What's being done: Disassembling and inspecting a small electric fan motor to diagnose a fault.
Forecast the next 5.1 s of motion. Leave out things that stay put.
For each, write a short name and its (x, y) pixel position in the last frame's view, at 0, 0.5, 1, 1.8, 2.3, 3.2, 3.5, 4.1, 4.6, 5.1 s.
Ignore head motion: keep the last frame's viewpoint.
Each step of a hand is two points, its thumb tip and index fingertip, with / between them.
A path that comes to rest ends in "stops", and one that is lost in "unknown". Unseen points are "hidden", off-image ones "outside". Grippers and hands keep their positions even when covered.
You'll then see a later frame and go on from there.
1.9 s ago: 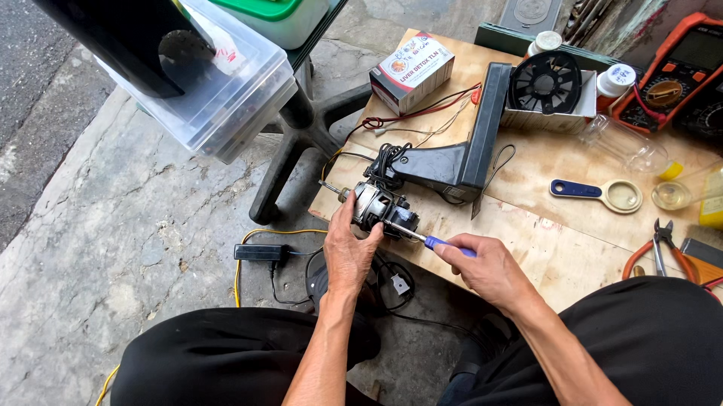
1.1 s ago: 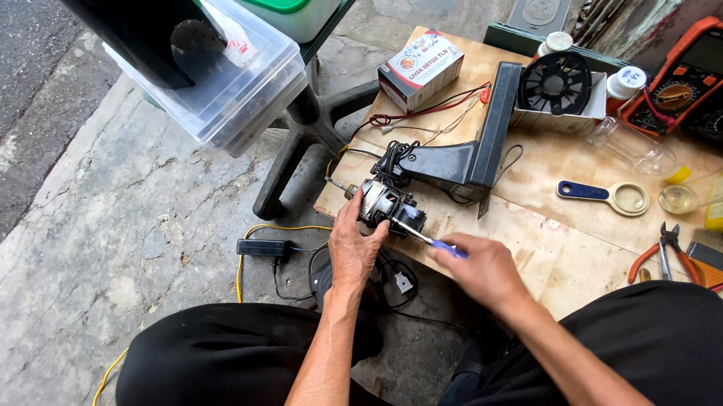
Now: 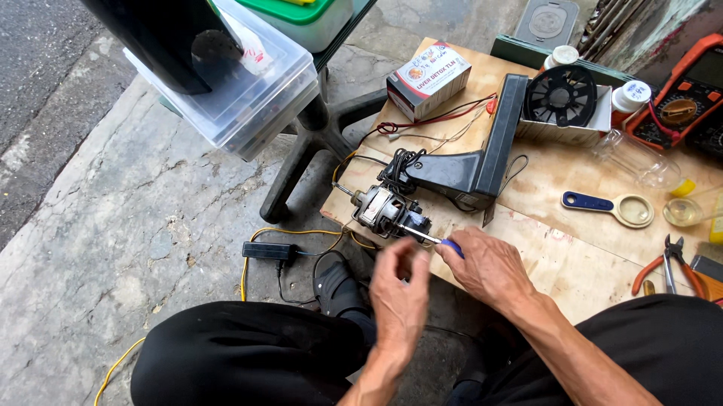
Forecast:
left hand: (417, 251)/(402, 230) (435, 229)/(436, 233) (430, 225)/(446, 227) (424, 229)/(436, 230) (426, 227)/(438, 228) (428, 228)/(440, 232) (419, 226)/(440, 227) (423, 229)/(439, 230) (421, 227)/(436, 226) (413, 225)/(433, 225)
right hand: (441, 249)/(451, 262) (438, 261)/(448, 239) (464, 265)/(465, 236) (481, 248)/(471, 280) (482, 248)/(471, 267) (462, 266)/(461, 252) (462, 266)/(463, 252) (457, 263)/(455, 238) (448, 259)/(445, 240) (450, 249)/(455, 248)

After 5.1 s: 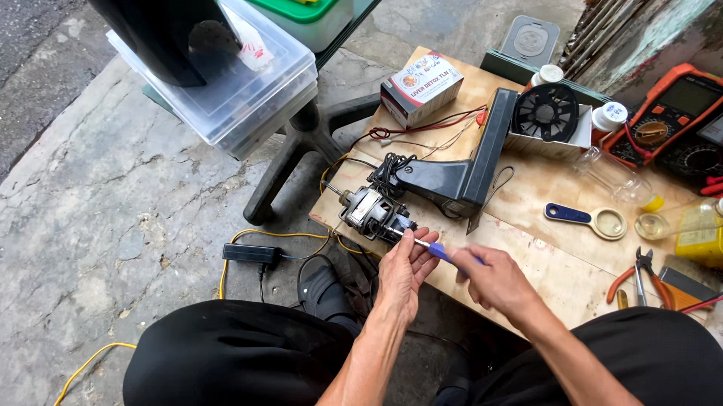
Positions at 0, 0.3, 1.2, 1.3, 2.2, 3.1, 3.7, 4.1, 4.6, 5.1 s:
purple-handled screwdriver: (435, 248) (432, 252) (435, 250) (435, 248) (433, 253) (432, 251) (432, 257) (482, 289) (536, 307) (563, 274)
small metal screw: hidden hidden hidden hidden hidden (387, 227) (390, 227) (443, 232) hidden hidden
left hand: (408, 230)/(426, 230) (416, 227)/(425, 236) (418, 231)/(431, 231) (415, 231)/(432, 231) (405, 228)/(422, 230) (392, 242)/(383, 226) (392, 241)/(388, 229) (438, 238)/(442, 238) (521, 236)/(514, 230) (529, 242)/(523, 249)
right hand: (446, 255)/(449, 254) (442, 269)/(452, 260) (470, 253)/(464, 247) (474, 252)/(460, 268) (450, 264)/(445, 249) (456, 269)/(437, 246) (452, 278)/(437, 250) (484, 317)/(486, 285) (534, 329)/(536, 307) (717, 296)/(719, 281)

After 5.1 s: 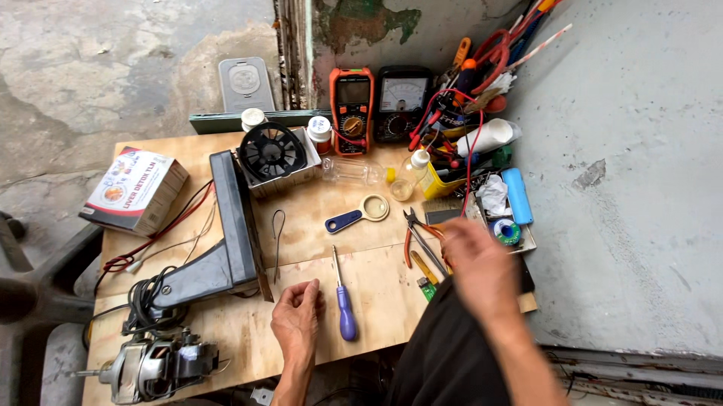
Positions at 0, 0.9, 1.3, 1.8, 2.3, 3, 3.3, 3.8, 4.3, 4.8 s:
small metal screw: hidden hidden hidden hidden hidden (340, 257) (307, 292) (255, 350) stops
small dark metal washer: hidden hidden hidden hidden hidden (418, 234) (313, 307) (272, 340) (270, 347) (267, 344)
left hand: (316, 280)/(318, 287) (314, 280)/(316, 285) (315, 280)/(316, 286) (316, 281)/(316, 286) (316, 281)/(316, 285) (346, 275)/(350, 263) (281, 328)/(285, 326) (248, 365)/(247, 346) (248, 363)/(245, 344) (255, 364)/(248, 345)
right hand: (436, 245)/(434, 229) (481, 187)/(477, 187) (476, 189)/(474, 188) (475, 189)/(476, 189) (479, 190)/(474, 189) (419, 235)/(416, 239) (311, 312)/(317, 321) (270, 347)/(275, 352) (268, 353)/(274, 362) (269, 351)/(272, 360)

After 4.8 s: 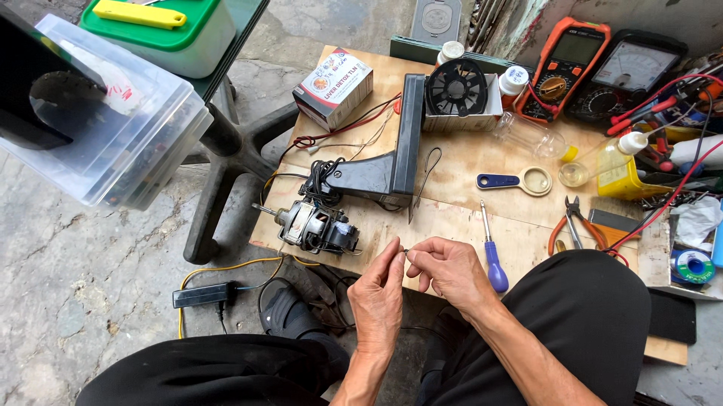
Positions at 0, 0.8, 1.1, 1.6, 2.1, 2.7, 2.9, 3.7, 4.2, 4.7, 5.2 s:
purple-handled screwdriver: (490, 247) (490, 247) (490, 248) (455, 258) (452, 270) (453, 272) (440, 276) (412, 297) (379, 285) (370, 271) (369, 265)
small metal screw: (401, 249) (394, 246) (392, 245) (389, 231) (391, 229) (398, 234) (391, 237) (364, 260) (338, 253) (328, 243) (328, 242)
small dark metal washer: (406, 250) (395, 247) (392, 245) (389, 231) (391, 229) (398, 234) (391, 237) (364, 260) hidden hidden hidden
left hand: (401, 257)/(397, 240) (395, 253)/(395, 248) (384, 247)/(385, 243) (361, 257)/(376, 256) (398, 235)/(392, 231) (397, 239)/(393, 237) (390, 244)/(388, 240) (356, 254)/(356, 252) (334, 252)/(335, 251) (325, 251)/(324, 242) (338, 254)/(324, 242)
right hand: (409, 255)/(409, 263) (442, 250)/(430, 244) (481, 264)/(502, 247) (461, 276)/(453, 255) (461, 288)/(451, 272) (467, 291)/(450, 265) (454, 293)/(435, 275) (425, 316)/(407, 288) (393, 305)/(375, 280) (382, 288)/(367, 266) (385, 278)/(369, 257)

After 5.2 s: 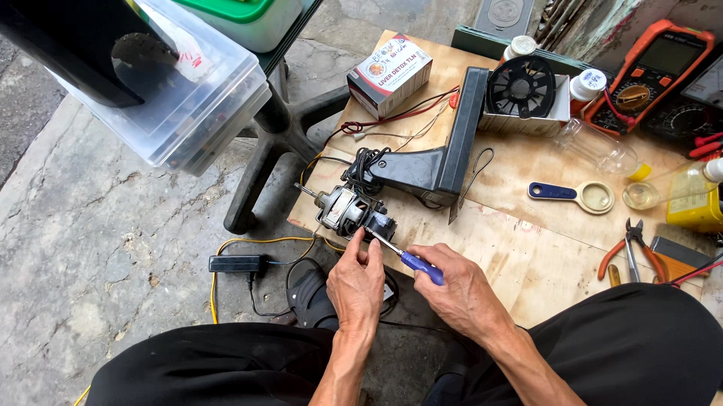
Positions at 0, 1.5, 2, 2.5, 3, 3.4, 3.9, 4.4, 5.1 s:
purple-handled screwdriver: (407, 258) (410, 252) (409, 248) (408, 248) (410, 246) (405, 245) stops
left hand: (376, 243)/(362, 228) (389, 237)/(397, 230) (384, 228)/(392, 234) (389, 225)/(391, 238) (391, 227)/(399, 232) (298, 223)/(306, 226) (325, 207)/(313, 214) stops
right hand: (423, 274)/(408, 250) (420, 250)/(408, 255) (428, 256)/(429, 255) (430, 264)/(435, 247) (428, 268)/(431, 243) (412, 261)/(421, 237) (411, 265)/(412, 239) (410, 258)/(412, 242) (403, 245)/(402, 257)

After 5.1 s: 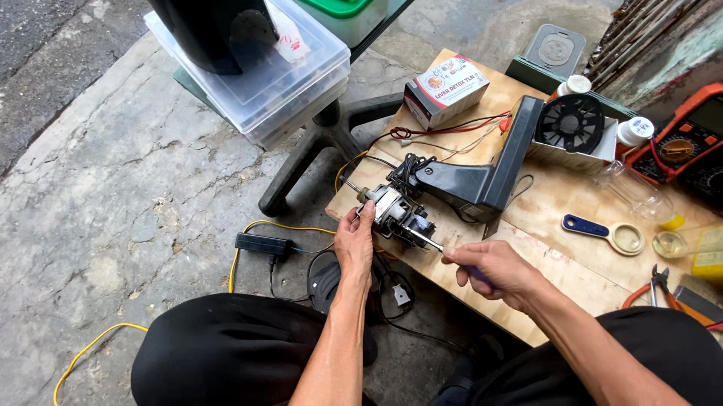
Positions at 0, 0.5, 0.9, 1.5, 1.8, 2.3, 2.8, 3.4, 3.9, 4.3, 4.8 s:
right hand: (449, 255)/(445, 267) (447, 249)/(445, 267) (442, 258)/(445, 259) (440, 247)/(440, 268) (438, 263)/(456, 257) (444, 270)/(452, 251) (437, 255)/(445, 267) (436, 254)/(442, 268) (431, 249)/(436, 267) (434, 254)/(434, 253) (430, 263)/(445, 257)

